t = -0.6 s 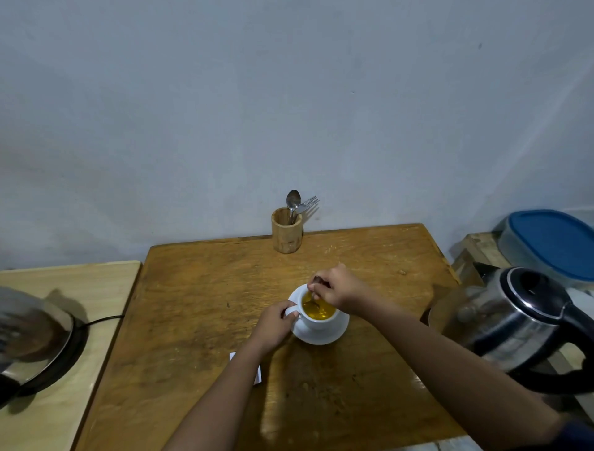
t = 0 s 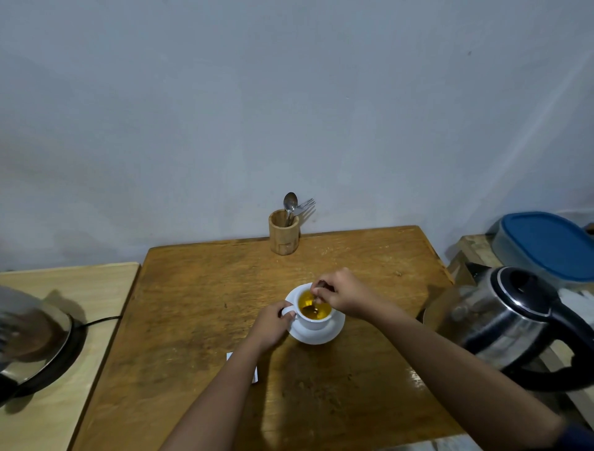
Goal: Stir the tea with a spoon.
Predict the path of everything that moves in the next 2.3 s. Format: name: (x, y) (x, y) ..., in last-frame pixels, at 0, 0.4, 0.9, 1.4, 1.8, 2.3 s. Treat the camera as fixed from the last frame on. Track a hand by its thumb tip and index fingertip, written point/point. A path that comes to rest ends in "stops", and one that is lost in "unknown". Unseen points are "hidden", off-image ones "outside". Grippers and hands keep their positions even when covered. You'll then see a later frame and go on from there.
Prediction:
metal spoon: (316, 298) (319, 293) (317, 296) (321, 293) (348, 274) (368, 305)
right hand: (313, 287)/(310, 289) (318, 282)/(315, 283) (315, 283)/(313, 285) (323, 284)/(322, 288) (375, 258)/(370, 259) (388, 317)/(389, 312)

